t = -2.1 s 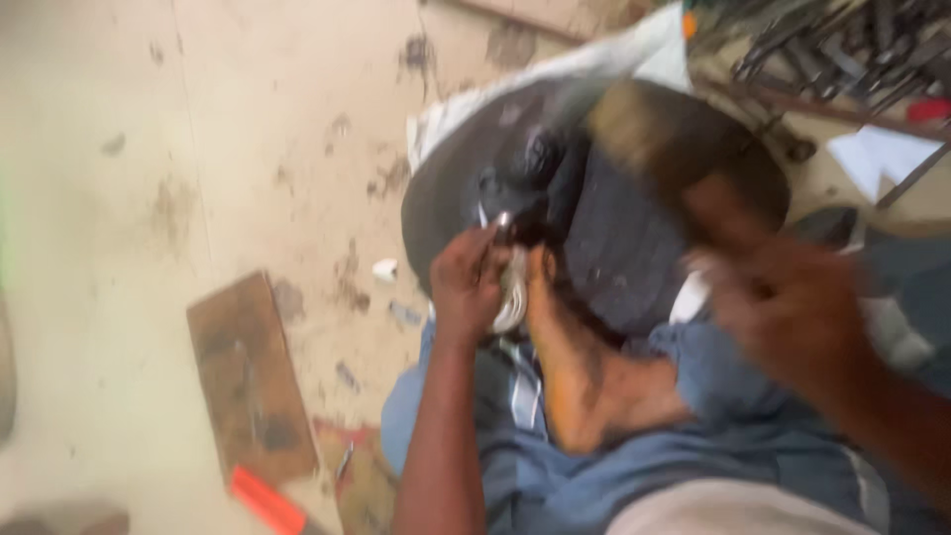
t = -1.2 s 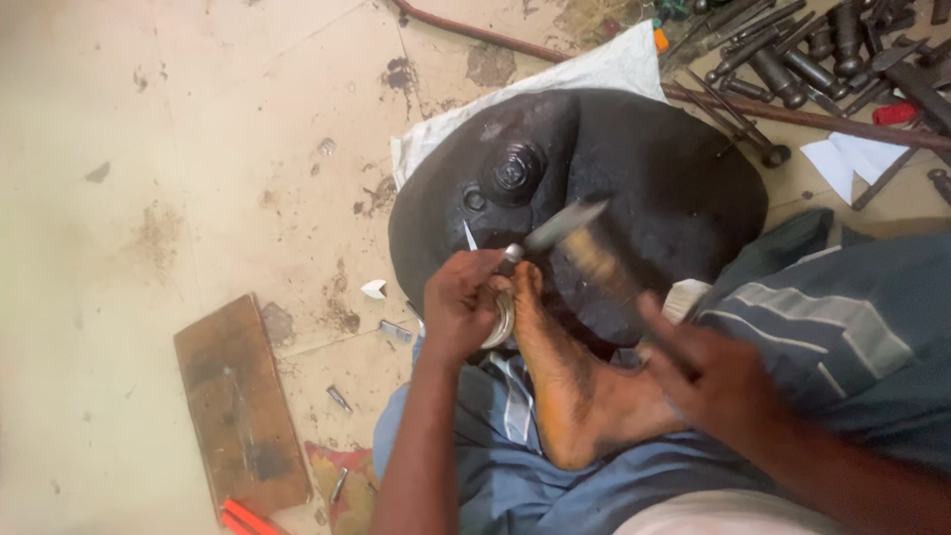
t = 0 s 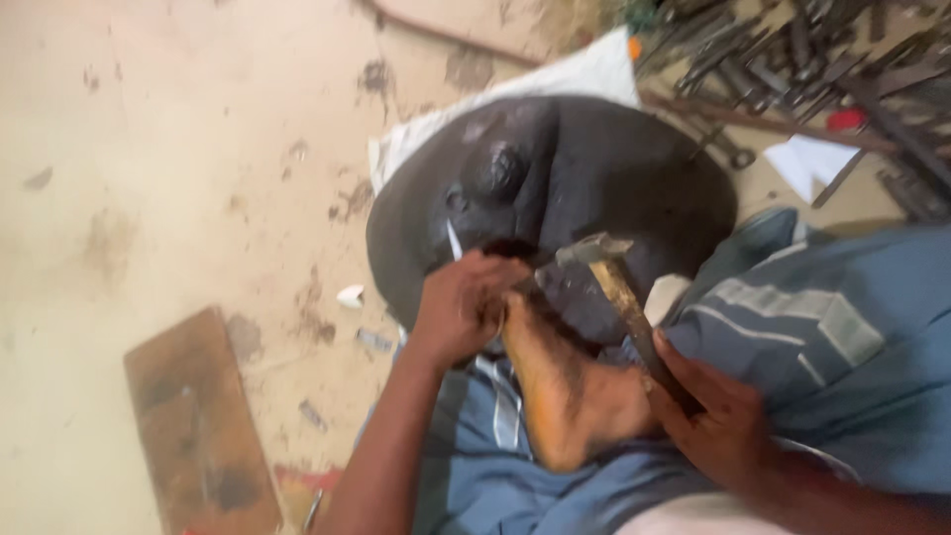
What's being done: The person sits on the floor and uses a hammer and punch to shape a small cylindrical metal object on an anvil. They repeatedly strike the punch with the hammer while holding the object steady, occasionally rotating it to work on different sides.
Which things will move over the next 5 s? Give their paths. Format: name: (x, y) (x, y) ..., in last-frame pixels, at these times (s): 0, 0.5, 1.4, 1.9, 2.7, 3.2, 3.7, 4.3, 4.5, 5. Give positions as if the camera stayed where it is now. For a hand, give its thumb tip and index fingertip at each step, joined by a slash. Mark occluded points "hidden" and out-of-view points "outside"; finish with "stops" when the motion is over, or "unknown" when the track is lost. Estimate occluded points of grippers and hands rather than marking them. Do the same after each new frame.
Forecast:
wooden-handled hammer: (633, 315) (654, 273) (624, 286) (626, 287) (606, 47) (528, 233) (643, 139) (669, 183) (582, 259) (738, 215)
steel punch: (523, 278) (456, 224) (408, 283) (362, 277) (438, 236) (447, 239) (465, 220) (483, 220) (490, 250) (509, 233)
ridged silver cylindrical vessel: (495, 324) (482, 291) (484, 278) (495, 281) stops
left hand: (499, 280)/(527, 255) (464, 249)/(464, 237) (407, 274)/(419, 281) (382, 277)/(367, 264) (452, 249)/(446, 228) (457, 242)/(447, 222) (475, 240)/(463, 226) (485, 245)/(482, 226) (484, 244)/(487, 220) (501, 255)/(502, 235)
right hand: (670, 368)/(686, 333) (666, 360)/(678, 306) (647, 368)/(652, 310) (648, 365)/(654, 308) (621, 199)/(623, 94) (597, 297)/(563, 225) (660, 231)/(673, 162) (671, 307)/(680, 260) (654, 343)/(644, 279) (707, 314)/(724, 268)

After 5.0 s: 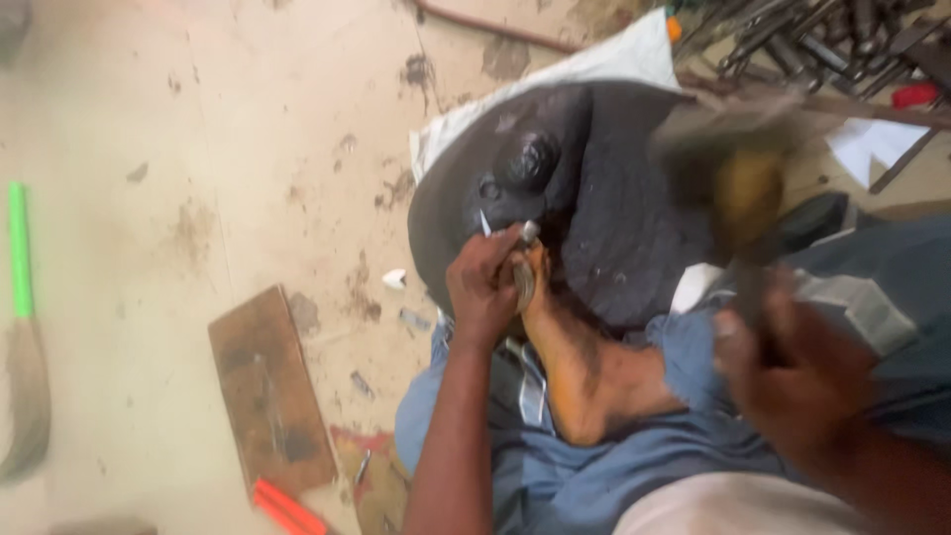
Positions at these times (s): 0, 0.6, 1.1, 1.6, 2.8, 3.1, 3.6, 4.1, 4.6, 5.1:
wooden-handled hammer: (749, 223) (684, 251) (682, 175) (637, 260) (681, 254) (660, 261) (659, 263) (655, 263) (608, 192) (590, 200)
steel punch: (523, 239) (462, 219) (502, 235) (520, 258) (474, 249) (487, 229) (418, 307) (414, 262) (461, 239) (476, 246)
ridged silver cylindrical vessel: (520, 279) (520, 279) (520, 279) (520, 279) (500, 301) (508, 301) (495, 290) stops
left hand: (514, 260)/(515, 241) (472, 244)/(471, 223) (504, 248)/(503, 231) (518, 261)/(520, 241) (487, 252)/(481, 241) (504, 250)/(486, 236) (421, 298)/(434, 297) (427, 260)/(422, 249) (473, 248)/(471, 229) (486, 251)/(482, 237)
right hand: (717, 321)/(734, 276) (685, 348)/(709, 281) (689, 293)/(661, 261) (669, 346)/(672, 288) (685, 333)/(702, 276) (673, 343)/(684, 287) (672, 347)/(684, 287) (673, 348)/(684, 292) (663, 285)/(663, 215) (634, 285)/(622, 204)

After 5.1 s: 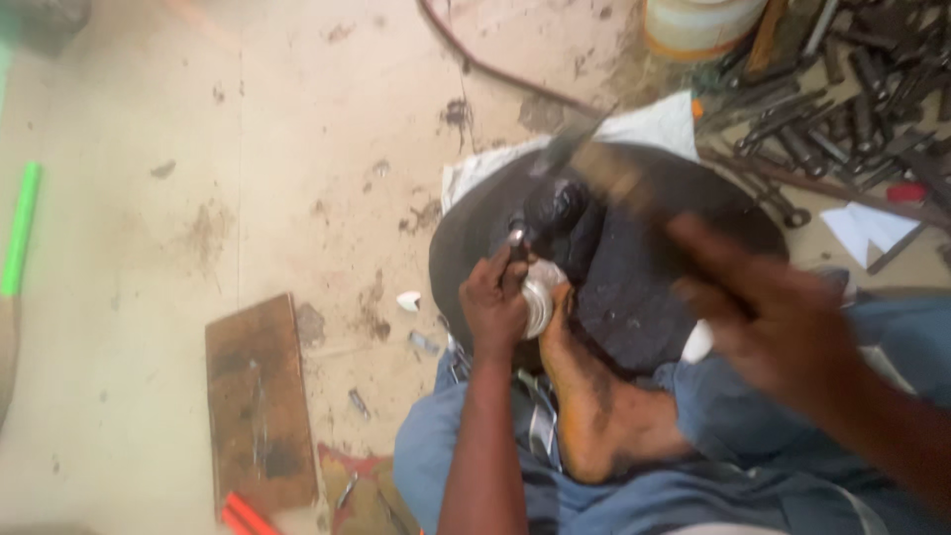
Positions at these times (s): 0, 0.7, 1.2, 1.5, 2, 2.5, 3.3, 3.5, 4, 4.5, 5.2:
wooden-handled hammer: (648, 205) (760, 240) (669, 273) (671, 279) (722, 339) (798, 348) (801, 171) (630, 271) (823, 312) (691, 323) (733, 287)
steel punch: (514, 247) (547, 238) (556, 265) (560, 268) (569, 272) (583, 263) (524, 239) (548, 251) (561, 256) (568, 282) (469, 234)
left hand: (524, 252)/(521, 239) (542, 261)/(547, 245) (551, 260)/(556, 240) (555, 268)/(561, 247) (548, 274)/(569, 258) (569, 289)/(577, 270) (533, 254)/(534, 237) (547, 260)/(550, 240) (545, 278)/(555, 258) (558, 278)/(574, 262) (484, 257)/(494, 247)
right hand: (680, 287)/(678, 212) (687, 362)/(692, 304) (707, 362)/(712, 326) (714, 370)/(722, 337) (710, 401)/(720, 369) (724, 410)/(731, 393) (785, 333)/(797, 294) (701, 348)/(710, 306) (744, 386)/(761, 344) (724, 407)/(737, 393) (733, 392)/(756, 342)

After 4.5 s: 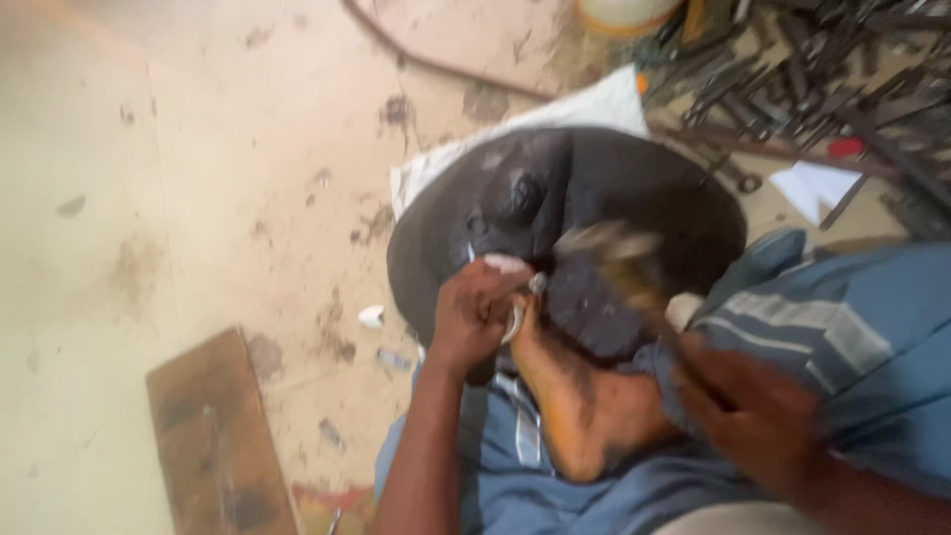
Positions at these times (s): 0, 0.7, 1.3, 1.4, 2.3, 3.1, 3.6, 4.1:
wooden-handled hammer: (651, 309) (686, 269) (653, 292) (650, 292) (617, 252) (522, 265) (431, 306) (497, 133)
steel punch: (526, 285) (417, 250) (430, 288) (412, 310) (397, 308) (412, 299) (425, 293) (433, 282)
ridged silver cylindrical vessel: (510, 297) (510, 297) (495, 311) (497, 302) stops
left hand: (515, 283)/(529, 264) (436, 272)/(445, 260) (447, 279)/(429, 283) (409, 297)/(410, 314) (411, 304)/(399, 294) (420, 302)/(410, 286) (436, 300)/(430, 282) (441, 301)/(438, 284)
right hand: (694, 387)/(704, 372) (699, 371)/(714, 319) (678, 374)/(688, 323) (678, 378)/(687, 326) (670, 350)/(670, 284) (589, 333)/(563, 258) (502, 348)/(436, 301) (585, 267)/(566, 181)

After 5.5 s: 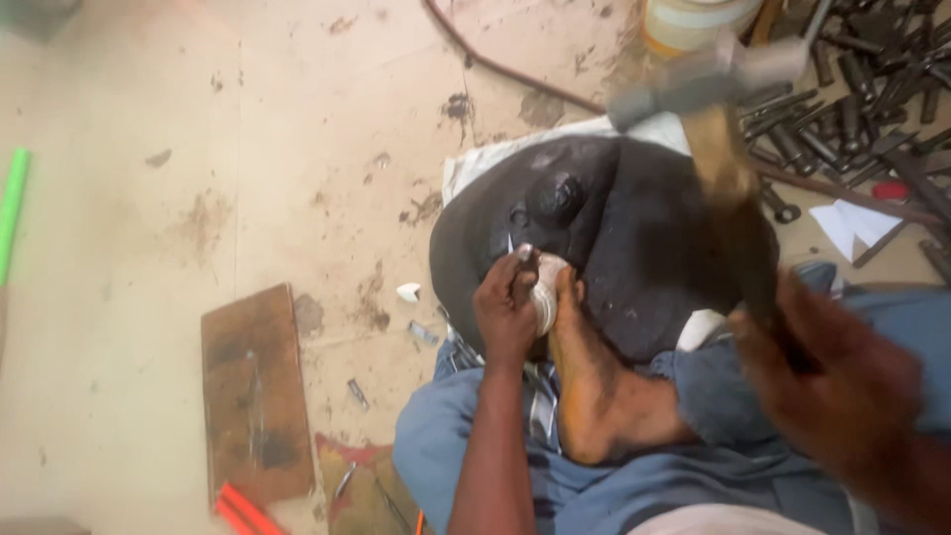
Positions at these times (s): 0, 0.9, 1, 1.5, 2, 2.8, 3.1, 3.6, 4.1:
wooden-handled hammer: (736, 208) (722, 262) (756, 254) (739, 239) (666, 273) (823, 373) (781, 393) (699, 271) (782, 271)
steel punch: (525, 263) (523, 255) (497, 247) (533, 262) (548, 272) (569, 284) (571, 289) (526, 247) (549, 263)
left hand: (525, 280)/(523, 263) (521, 279)/(527, 258) (509, 259)/(509, 248) (535, 271)/(534, 252) (545, 273)/(552, 254) (552, 300)/(564, 288) (563, 302)/(577, 287) (528, 259)/(530, 247) (539, 286)/(549, 266)
right hand: (736, 315)/(764, 268) (735, 373)/(764, 324) (742, 370)/(777, 302) (720, 350)/(730, 315) (719, 376)/(725, 328) (730, 413)/(733, 416) (733, 443)/(746, 413) (729, 360)/(739, 302) (733, 357)/(746, 330)

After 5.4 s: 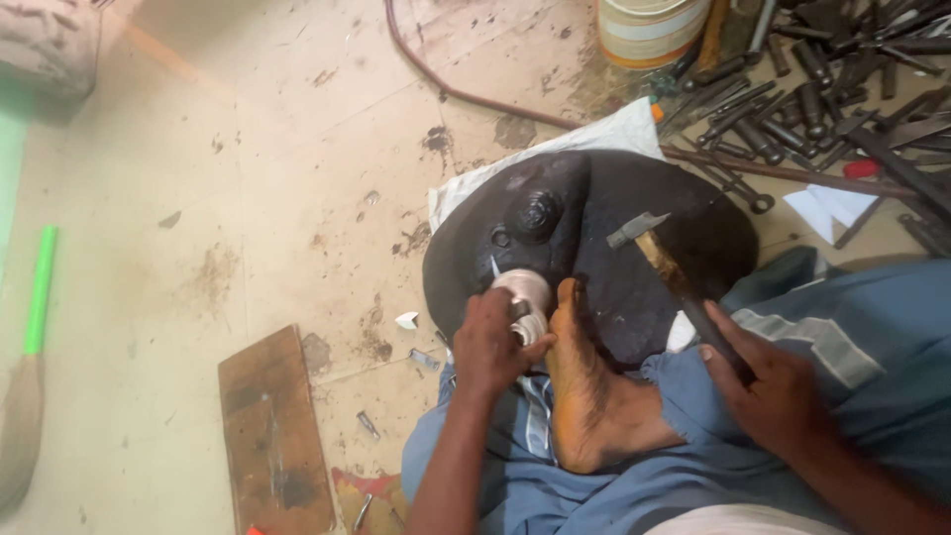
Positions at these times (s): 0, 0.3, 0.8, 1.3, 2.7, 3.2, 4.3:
wooden-handled hammer: (675, 279) (669, 276) (686, 276) (682, 273) (683, 182) (585, 295) (676, 293)
steel punch: (516, 311) (467, 316) (414, 329) (418, 306) (491, 274) (503, 286) (526, 301)
left hand: (546, 344)/(509, 308) (523, 296)/(473, 314) (427, 317)/(415, 313) (436, 300)/(421, 287) (498, 283)/(488, 267) (507, 287)/(505, 269) (519, 302)/(529, 283)
right hand: (707, 356)/(712, 305) (697, 351)/(705, 304) (712, 348)/(718, 299) (706, 346)/(715, 298) (694, 314)/(696, 265) (663, 356)/(656, 318) (700, 379)/(709, 332)

